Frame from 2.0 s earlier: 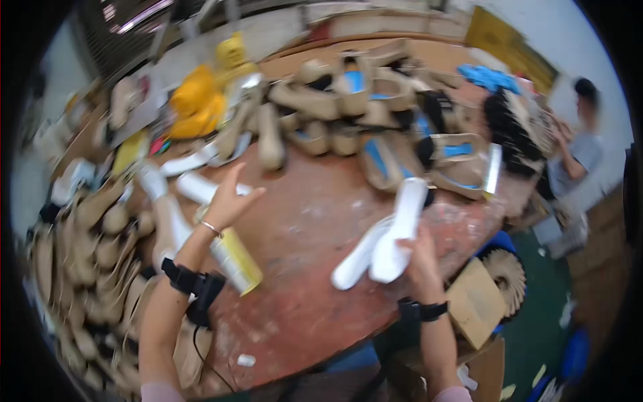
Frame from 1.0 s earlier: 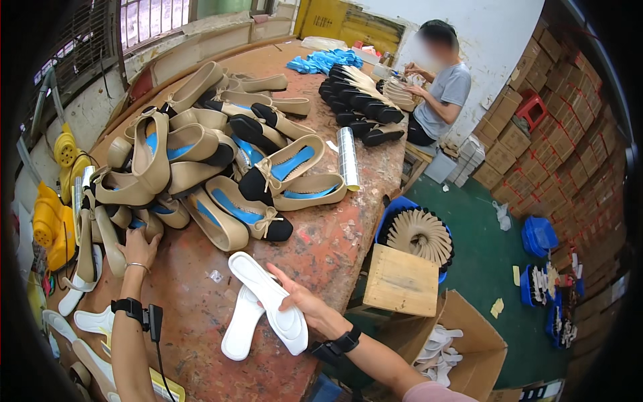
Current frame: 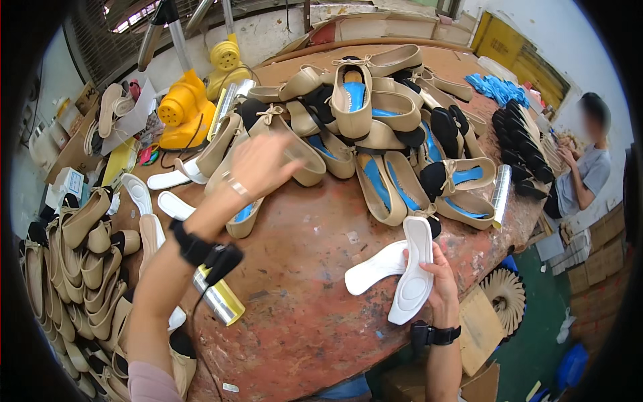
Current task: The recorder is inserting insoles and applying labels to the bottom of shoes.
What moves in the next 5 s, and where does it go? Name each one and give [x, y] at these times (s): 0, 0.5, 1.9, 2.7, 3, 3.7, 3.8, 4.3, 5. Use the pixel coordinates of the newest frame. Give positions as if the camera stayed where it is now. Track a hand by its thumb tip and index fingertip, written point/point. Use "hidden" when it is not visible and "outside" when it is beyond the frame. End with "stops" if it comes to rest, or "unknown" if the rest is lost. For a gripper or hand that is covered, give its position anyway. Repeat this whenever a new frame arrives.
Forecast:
white and beige insole: [415, 271] [427, 298] [272, 391] [276, 385] [271, 381] [277, 360] [265, 360] [221, 359] [171, 351]
beige flat with black toe: [352, 97] [301, 264] [258, 395] [268, 389] [267, 384] [279, 358] [276, 360] [283, 358] [174, 342]
left hand: [301, 165]/[290, 146] [286, 315]/[263, 308] outside/[203, 391] outside outside outside/[285, 400] outside/[287, 399] outside [175, 399]/[170, 396]
right hand: [419, 266]/[420, 238] [449, 272]/[424, 266] outside/[239, 397] outside/[255, 395] outside/[257, 398] [286, 354]/[274, 333] [281, 373]/[269, 358] [278, 359]/[273, 337] [383, 293]/[377, 271]

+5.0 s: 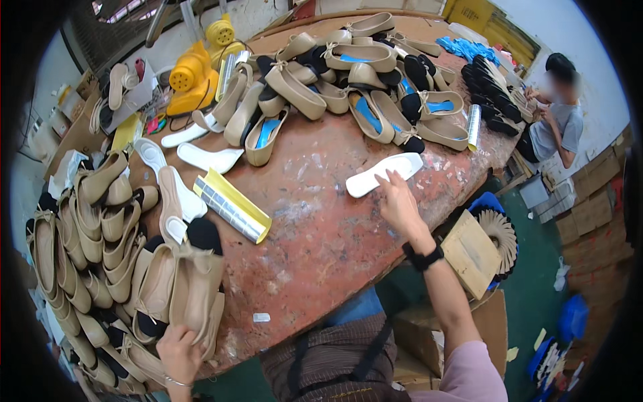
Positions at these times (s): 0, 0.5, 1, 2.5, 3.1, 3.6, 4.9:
white and beige insole: [193, 293] [192, 333] [195, 316] [192, 327] stops
white and beige insole: [383, 174] [370, 152] [326, 110] [424, 283] [322, 297] [284, 309] [277, 286]
beige flat with black toe: [197, 281] [191, 321] [193, 309] stops
beige flat with black toe: [397, 123] [397, 123] [397, 123] [302, 263] [282, 309] [287, 315] [294, 277]
left hand: [200, 345]/[195, 341] [213, 360]/[198, 355] [229, 335]/[199, 315] [325, 318]/[335, 286] [269, 346]/[256, 334] [286, 348]/[223, 333] [302, 336]/[281, 318]
right hand: [385, 197]/[377, 177] [380, 163]/[379, 161] [329, 122]/[333, 119] [424, 266]/[416, 246] [320, 314]/[305, 308] [276, 342]/[264, 333] [285, 265]/[276, 248]

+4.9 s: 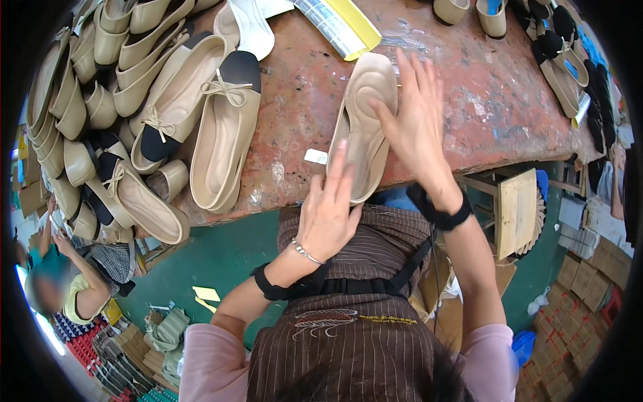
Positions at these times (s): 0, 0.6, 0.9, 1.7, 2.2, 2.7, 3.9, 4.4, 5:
white and beige insole: [366, 123] [357, 129] [357, 142] [347, 125] [195, 126] [188, 147] [190, 137] [184, 142] [184, 142]
white and beige insole: outside outside outside outside outside outside outside [513, 176] [431, 160]
beige flat with black toe: [362, 131] [366, 130] [368, 133] [350, 121] [199, 106] [187, 131] [188, 117] [188, 125] [188, 125]
beige flat with black toe: outside outside outside outside outside outside outside outside [355, 154]
left hand: [358, 201]/[347, 168] [363, 207]/[358, 187] [364, 208]/[360, 187] [349, 200]/[342, 185] [211, 180]/[196, 175] [215, 195]/[196, 196] [238, 169]/[168, 170] outside [314, 195]/[300, 169]
right hand: [389, 100]/[387, 75] [368, 135]/[363, 101] [367, 130]/[367, 99] [362, 147]/[345, 125] [538, 147]/[536, 130] [512, 64]/[506, 54] outside [537, 155]/[510, 130] [426, 178]/[417, 162]

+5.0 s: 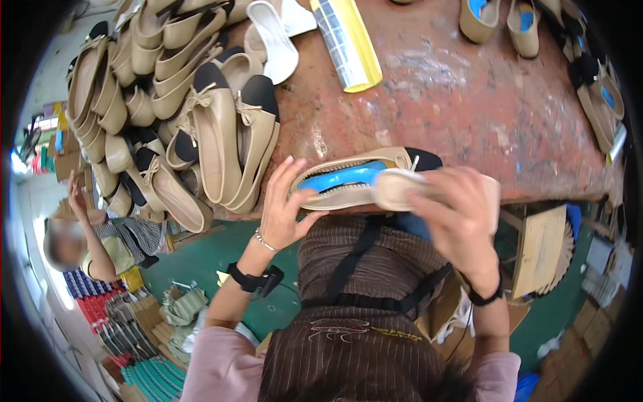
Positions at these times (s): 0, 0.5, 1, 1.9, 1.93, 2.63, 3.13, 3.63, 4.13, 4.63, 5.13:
white and beige insole: [432, 196] [378, 185] [374, 184] [384, 163] [389, 163] [394, 161] [392, 173] [385, 178] [377, 183] [323, 159] [301, 111]
white and beige insole: [274, 41] [274, 41] [274, 41] [274, 41] [274, 41] [274, 41] [274, 41] [274, 41] [274, 41] [288, 16] [576, 147]
beige flat with black toe: [362, 179] [366, 184] [364, 181] [379, 168] [385, 167] [399, 161] [405, 161] [407, 159] [384, 173] [326, 146] [304, 102]
left hand: [325, 211]/[313, 186] [345, 222]/[286, 170] [345, 232]/[287, 168] [348, 223]/[342, 215] [364, 232]/[356, 224] [373, 238]/[387, 211] [378, 240]/[390, 217] [381, 236]/[388, 214] [363, 246]/[378, 222] [313, 224]/[322, 200] [314, 171]/[301, 143]
right hand: [428, 211]/[419, 195] [340, 212]/[329, 193] [334, 214]/[317, 198] [399, 166]/[392, 153] [412, 148]/[412, 132] [404, 159]/[403, 133] [404, 167]/[417, 130] [404, 158]/[414, 129] [397, 180]/[396, 164] [285, 16]/[299, 15] [575, 132]/[576, 128]

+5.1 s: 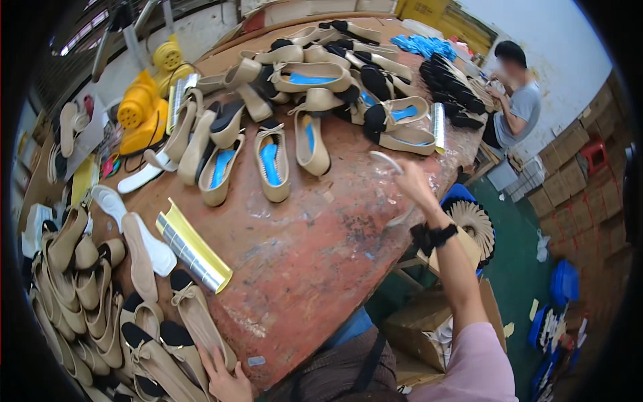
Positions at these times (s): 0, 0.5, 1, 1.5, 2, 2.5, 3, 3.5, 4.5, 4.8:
white and beige insole: [400, 186] [383, 136] [344, 136] [330, 103] [348, 309] [364, 311] [309, 327] [296, 332] [294, 337] [294, 339]
beige flat with black toe: [310, 142] [310, 142] [310, 142] [310, 142] [310, 142] [285, 295] [284, 340] [288, 340] stops
beige flat with black toe: [397, 114] [397, 114] [327, 183] stops
left hand: [242, 361]/[220, 348] [249, 361]/[224, 352] [258, 354]/[236, 336] [253, 346]/[235, 327] [289, 320]/[259, 298] [291, 343]/[286, 338] [286, 371]/[240, 355] [296, 374]/[226, 371] stops
right hand: [392, 176]/[392, 170] [373, 126]/[384, 118] [333, 142]/[332, 123] [317, 111]/[319, 97] [333, 289]/[317, 278] [375, 279]/[346, 291] [316, 340]/[301, 338] [288, 359]/[273, 353] [282, 366]/[268, 360] [285, 367]/[268, 360]

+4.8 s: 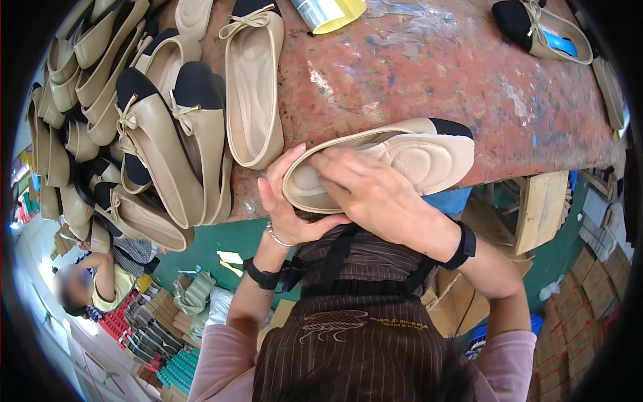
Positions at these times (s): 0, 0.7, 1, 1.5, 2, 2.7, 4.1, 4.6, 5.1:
white and beige insole: [382, 167] [383, 159] [397, 137] [405, 129] [412, 124] [400, 124] [364, 167] [165, 151] [185, 133]
beige flat with black toe: [375, 166] [376, 157] [389, 139] [401, 129] [411, 122] [409, 115] [388, 140] [148, 149] [187, 112]
left hand: [351, 218]/[252, 174] [299, 195]/[295, 184] [342, 212]/[332, 201] [391, 151]/[378, 104] [398, 127]/[376, 107] [396, 220]/[400, 195] [367, 269]/[365, 239] [215, 206]/[197, 204] [243, 179]/[172, 177]
right hand: [344, 200]/[328, 176] [370, 193]/[360, 174] [383, 196]/[369, 175] [396, 168]/[442, 113] [417, 129]/[447, 112] [415, 124]/[402, 86] [458, 183]/[441, 145] [437, 185]/[422, 170] [415, 162]/[402, 150]

